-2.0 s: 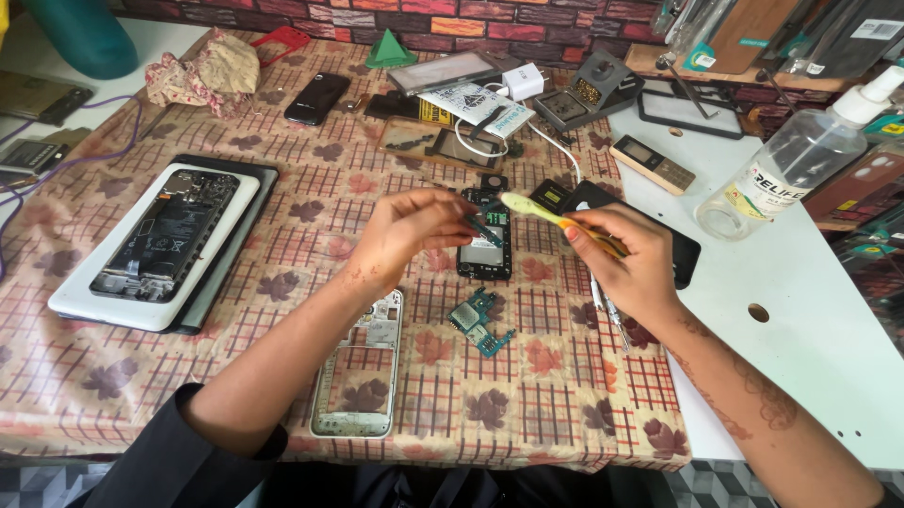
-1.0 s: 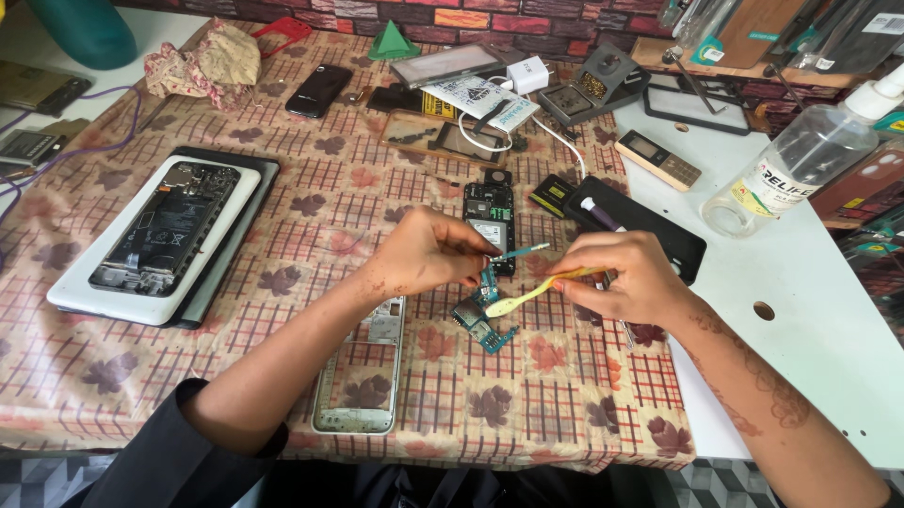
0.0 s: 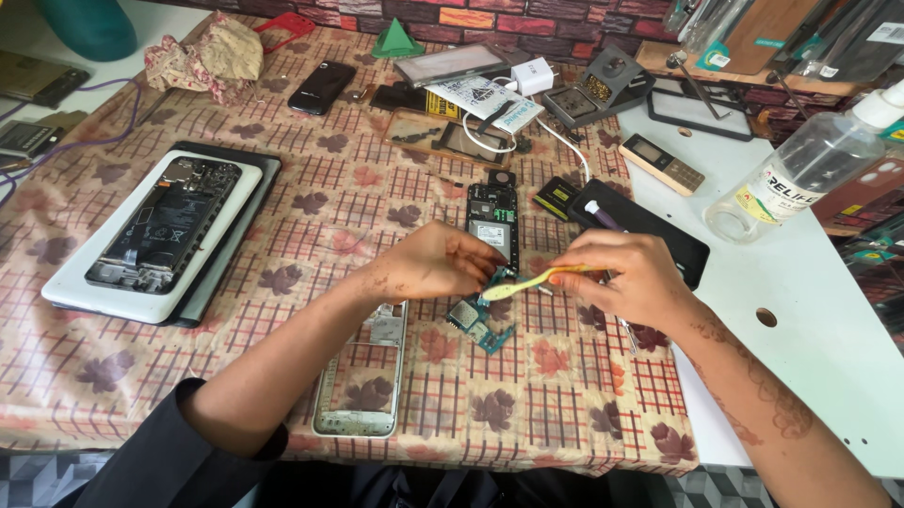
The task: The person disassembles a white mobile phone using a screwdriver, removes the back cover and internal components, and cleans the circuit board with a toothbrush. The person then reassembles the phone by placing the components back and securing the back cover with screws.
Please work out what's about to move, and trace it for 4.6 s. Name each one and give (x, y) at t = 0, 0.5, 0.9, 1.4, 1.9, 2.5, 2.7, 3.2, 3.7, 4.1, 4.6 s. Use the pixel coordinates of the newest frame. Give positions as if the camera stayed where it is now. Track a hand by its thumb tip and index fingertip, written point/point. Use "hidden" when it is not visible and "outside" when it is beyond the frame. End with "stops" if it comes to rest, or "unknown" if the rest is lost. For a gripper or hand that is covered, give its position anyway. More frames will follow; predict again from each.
yellow toothbrush: (548, 275) (549, 250) (543, 261) (554, 248) (630, 211) (648, 228) stops
small circuit board with flex strip: (499, 279) (495, 265) (500, 247) (481, 253) (452, 209) (500, 271) (512, 270) (534, 272) (497, 271) (495, 274) (487, 283)
teal main circuit board: (477, 325) (477, 325) (477, 325) (477, 325) (477, 325) (477, 325) (477, 325) (481, 303) (458, 258) (429, 310) (429, 310)
left hand: (474, 288)/(504, 264) (485, 290)/(498, 236) (478, 279)/(493, 233) (461, 265)/(478, 234) (435, 225)/(448, 200) (488, 277)/(504, 264) (499, 336)/(507, 279) (462, 335)/(483, 298) (442, 222)/(457, 219) (474, 275)/(481, 249) (468, 294)/(482, 274)
right hand: (559, 282)/(554, 263) (556, 261)/(556, 246) (551, 268)/(549, 255) (557, 259)/(560, 245) (633, 219)/(638, 209) (528, 290)/(528, 250) (546, 272)/(538, 264) (553, 286)/(539, 264) (513, 285)/(510, 270) (518, 286)/(512, 273) (511, 293)/(507, 285)

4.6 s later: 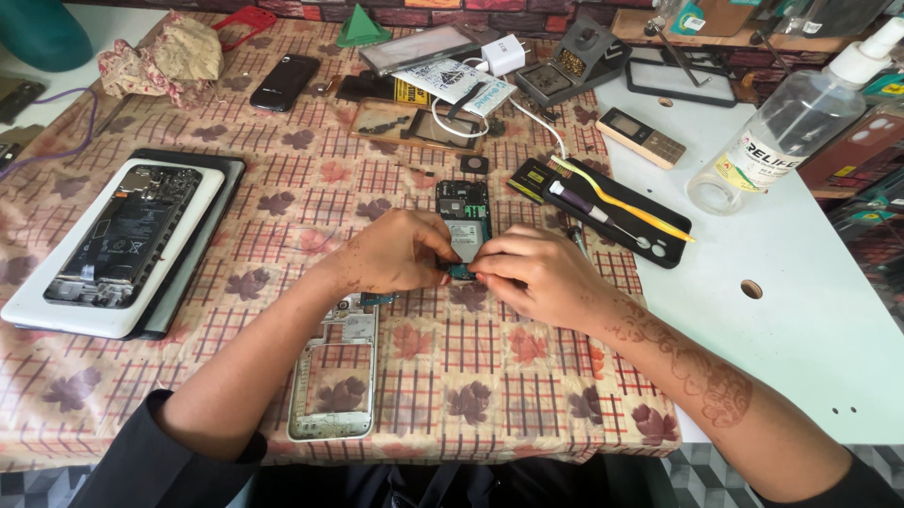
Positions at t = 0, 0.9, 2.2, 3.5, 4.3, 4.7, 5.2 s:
small circuit board with flex strip: (462, 271) (482, 317) (474, 324) stops
teal main circuit board: (377, 299) (377, 299) (438, 290) (467, 249) stops
black opened phone body: (465, 230) (473, 269) (469, 279) stops
left hand: (442, 284)/(455, 262) (462, 322)/(464, 302) (460, 223)/(460, 247) (447, 243)/(446, 208) (423, 230)/(459, 213) (428, 246)/(451, 233) (429, 250)/(456, 245)
right hand: (485, 280)/(480, 272) (512, 295)/(500, 305) (483, 329)/(462, 292) (524, 258)/(500, 237) (530, 255)/(506, 212) (498, 273)/(500, 240) (489, 307)/(495, 258)

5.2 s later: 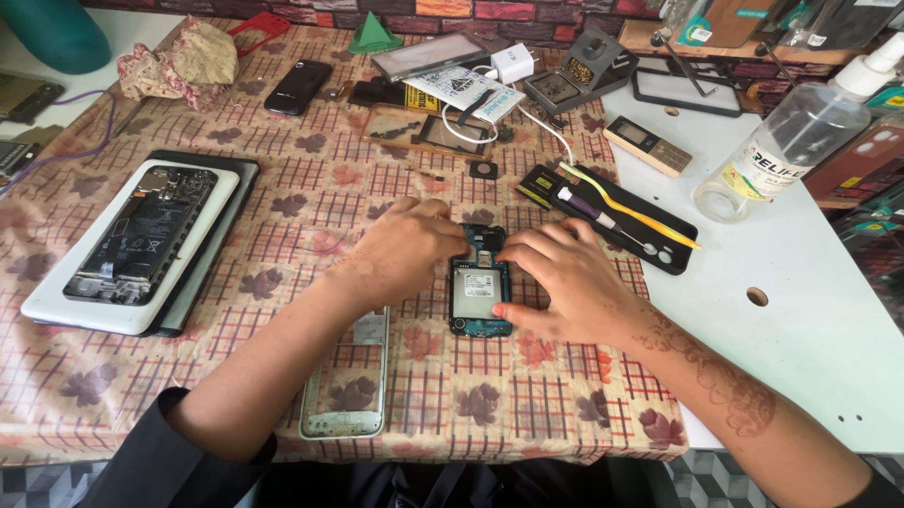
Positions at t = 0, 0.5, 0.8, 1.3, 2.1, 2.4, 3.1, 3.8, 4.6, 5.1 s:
black opened phone body: (480, 282) (480, 282) (480, 282) (480, 282) (480, 282) (480, 282) (478, 290) (476, 320) (496, 326) (496, 328)
white phone back frame: (345, 363) (346, 361) (384, 359) (471, 288) (479, 268) (480, 273) (480, 278) (476, 309) (499, 312) (499, 314)
left hand: (438, 254)/(465, 249) (369, 298)/(353, 271) (381, 292)/(375, 284) (433, 195)/(446, 219) (458, 247)/(462, 191) (462, 271)/(462, 203) (458, 271)/(462, 225) (446, 311)/(446, 232) (487, 292)/(492, 259) (485, 293)/(494, 279)
right hand: (498, 312)/(504, 263) (498, 325)/(502, 260) (505, 297)/(506, 238) (538, 278)/(516, 243) (515, 286)/(509, 206) (512, 289)/(509, 221) (512, 295)/(508, 241) (507, 328)/(498, 237) (528, 265)/(517, 256) (529, 266)/(526, 273)

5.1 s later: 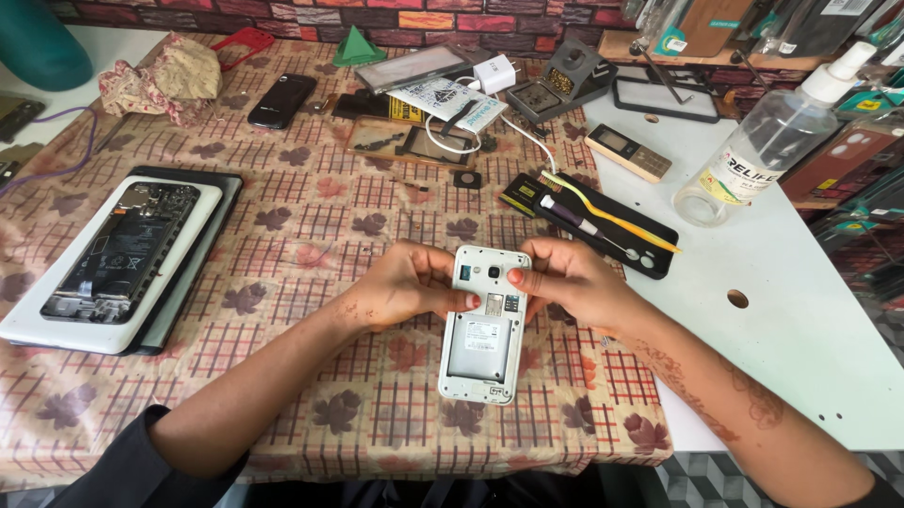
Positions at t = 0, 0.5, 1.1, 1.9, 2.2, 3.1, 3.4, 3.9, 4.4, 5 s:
black opened phone body: (480, 339) (474, 294) (490, 275) (504, 297) (490, 316) stops
white phone back frame: (484, 325) (474, 279) (492, 258) (486, 291) (475, 318) stops
silver precision screwdriver: hidden (575, 274) (575, 274) (575, 274) (581, 291) (535, 247) (505, 252) (483, 262) stops
left hand: (469, 304)/(478, 290) (459, 264)/(462, 256) (476, 322)/(482, 295) (445, 277)/(428, 280) (411, 271)/(380, 284) (367, 248)/(362, 250) (417, 253)/(421, 265) (413, 253)/(426, 244) (409, 256)/(427, 244) (420, 272)/(423, 256)
right hand: (512, 276)/(509, 282) (503, 326)/(492, 317) (507, 301)/(496, 295) (572, 256)/(598, 254) (578, 278)/(576, 249) (565, 235)/(565, 213) (540, 243)/(542, 229) (524, 258)/(525, 248) (518, 263)/(522, 251) (528, 250)/(529, 240)

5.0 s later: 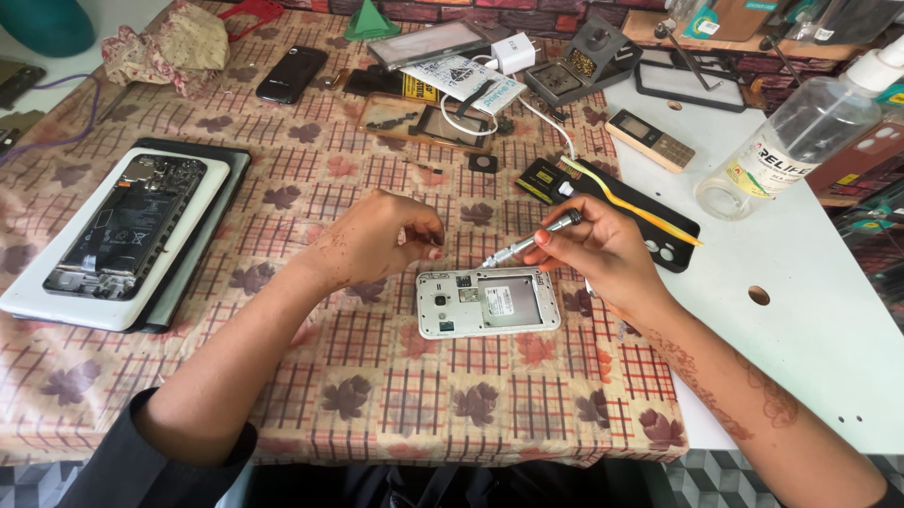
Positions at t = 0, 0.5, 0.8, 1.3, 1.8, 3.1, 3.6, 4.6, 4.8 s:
silver precision screwdriver: (525, 244) (511, 256) (508, 257) (508, 258) (508, 258) (507, 258) (506, 260) (501, 269) (497, 265)
left hand: (433, 255)/(437, 238) (435, 259)/(436, 242) (436, 260)/(436, 244) (434, 259)/(436, 244) (433, 261)/(435, 246) (438, 298)/(447, 282) (434, 303)/(446, 289) stops
right hand: (545, 236)/(546, 226) (532, 250)/(533, 237) (529, 251)/(531, 240) (529, 253)/(531, 240) (528, 252)/(530, 240) (527, 252)/(526, 241) (525, 261)/(522, 234) (519, 277)/(512, 222) (515, 273)/(520, 219)

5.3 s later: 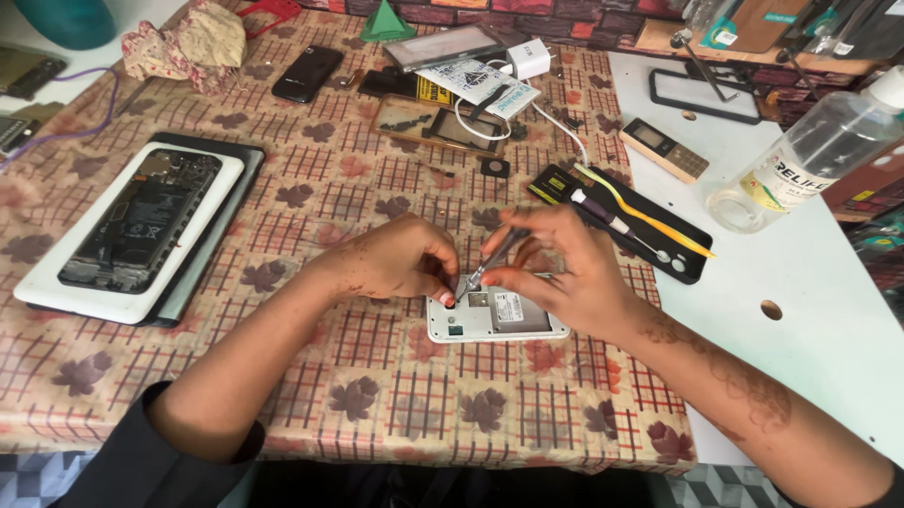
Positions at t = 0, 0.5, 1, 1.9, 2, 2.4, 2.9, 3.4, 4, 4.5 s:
silver precision screwdriver: (490, 261) (485, 255) (475, 256) (472, 260) (469, 265) (480, 251) stops
left hand: (449, 305)/(449, 288) (441, 350)/(437, 293) (440, 345)/(431, 292) (453, 300)/(460, 284) (450, 299)/(460, 289) (458, 294)/(469, 267) (453, 294)/(467, 266) (389, 230)/(401, 221) (451, 262)/(460, 250) (447, 252)/(459, 245)
right hand: (495, 276)/(505, 219) (490, 258)/(501, 215) (481, 272)/(487, 221) (474, 282)/(487, 232) (466, 289)/(483, 242) (479, 269)/(501, 221) (468, 278)/(493, 226) (475, 270)/(510, 217) (478, 280)/(512, 229) (484, 275)/(508, 228)

